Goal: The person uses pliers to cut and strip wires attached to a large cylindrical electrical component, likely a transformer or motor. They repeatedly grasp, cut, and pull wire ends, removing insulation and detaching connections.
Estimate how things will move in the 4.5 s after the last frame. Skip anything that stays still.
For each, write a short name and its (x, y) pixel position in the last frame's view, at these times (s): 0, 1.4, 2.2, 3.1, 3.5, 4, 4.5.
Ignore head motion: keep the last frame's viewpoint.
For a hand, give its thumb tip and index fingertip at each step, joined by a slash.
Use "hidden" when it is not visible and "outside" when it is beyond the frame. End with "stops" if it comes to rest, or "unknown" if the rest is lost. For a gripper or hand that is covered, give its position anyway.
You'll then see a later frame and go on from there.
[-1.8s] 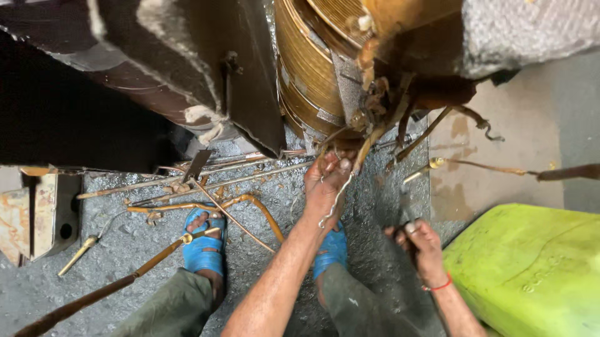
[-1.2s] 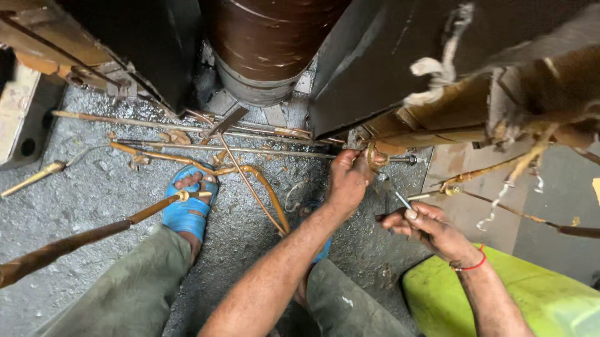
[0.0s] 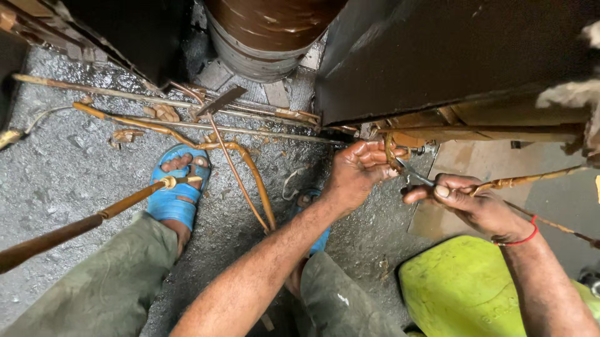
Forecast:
metal cutting pliers: (414, 176) (401, 178) (402, 178) (372, 202) (363, 204) (374, 191) (383, 159)
short paper-wrapped wire lead: (390, 153) (381, 152) (382, 149) (360, 140) (349, 139) (355, 124) (350, 116)
left hand: (389, 171)/(391, 150) (373, 147)/(386, 148) (373, 141)/(386, 145) (371, 158)/(373, 153) (349, 156)/(351, 148) (359, 141)/(367, 140) (357, 125)/(363, 133)
right hand: (437, 193)/(422, 205) (419, 191)/(414, 208) (410, 189)/(409, 203) (363, 215)/(367, 218) (365, 217)/(362, 216) (380, 210)/(372, 210) (399, 182)/(382, 182)

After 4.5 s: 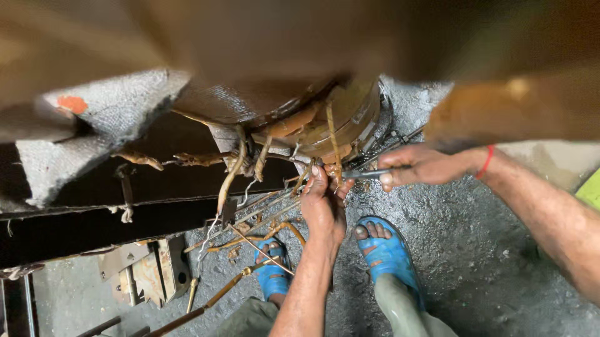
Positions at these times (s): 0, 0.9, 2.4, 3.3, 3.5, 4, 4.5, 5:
metal cutting pliers: (363, 174) (368, 173) (407, 177) (389, 150) (389, 146) (388, 148) (408, 170) (403, 158)
short paper-wrapped wire lead: (307, 171) (318, 181) (341, 161) (343, 164) (345, 162) (350, 159) (342, 159) (341, 163)
left hand: (317, 172)/(330, 170) (324, 180)/(336, 175) (354, 172)/(361, 163) (355, 172)/(365, 167) (356, 172)/(366, 166) (362, 168)/(370, 164) (355, 167)/(363, 163) (356, 167)/(361, 166)
right hand: (385, 184)/(386, 187) (382, 175)/(387, 181) (415, 202)/(394, 182) (403, 172)/(406, 156) (407, 170)/(415, 155) (426, 153)/(424, 144) (446, 190)/(445, 204) (426, 181)/(431, 171)

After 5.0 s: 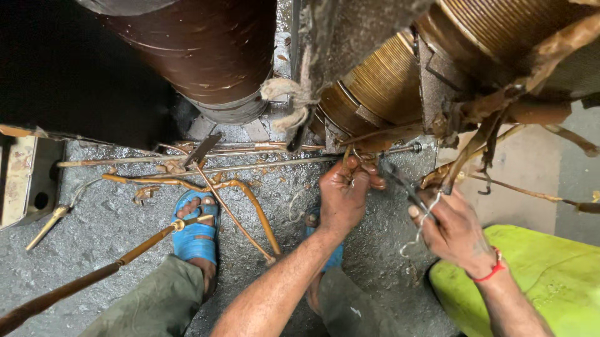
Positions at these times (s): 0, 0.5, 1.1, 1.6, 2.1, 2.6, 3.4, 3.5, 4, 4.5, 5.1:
metal cutting pliers: (400, 182) (406, 170) (407, 161) (408, 166) (407, 166) (412, 174) (406, 191) (394, 204) (371, 220) (347, 236) (347, 236)
short paper-wrapped wire lead: (352, 154) (355, 154) (354, 154) (350, 155) (347, 157) (350, 149) (340, 155) (343, 153) (360, 159) (337, 164) (334, 160)
left hand: (365, 168)/(372, 170) (368, 172)/(375, 171) (370, 170)/(375, 173) (368, 168)/(373, 171) (365, 170)/(370, 169) (366, 163)/(368, 162) (355, 175)/(360, 164) (362, 174)/(363, 161) (357, 169)/(357, 171) (331, 173)/(335, 173) (339, 163)/(339, 166)
right hand: (412, 212)/(416, 205) (417, 200)/(425, 189) (427, 195)/(430, 185) (426, 196)/(434, 184) (428, 197)/(429, 187) (421, 187)/(430, 205) (393, 214)/(401, 205) (379, 225)/(385, 221) (305, 252)/(311, 234) (361, 171)/(349, 185) (346, 187)/(339, 179)

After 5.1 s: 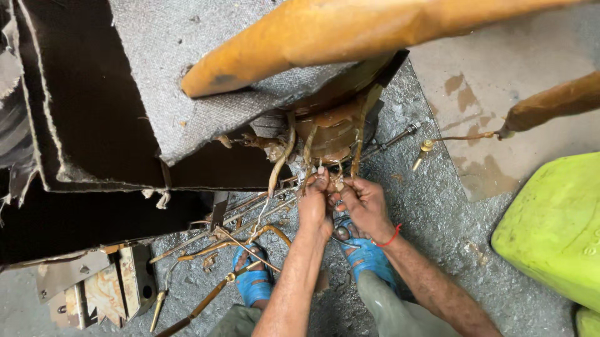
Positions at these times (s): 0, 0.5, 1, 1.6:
short paper-wrapped wire lead: (321, 170) (318, 172) (302, 179) (303, 188)
left hand: (324, 171)/(327, 173) (324, 179)/(328, 180) (313, 199)/(311, 186) (306, 188)/(305, 186)
right hand: (343, 186)/(335, 182) (337, 172)/(336, 171) (317, 198)/(326, 178) (321, 184)/(327, 173)

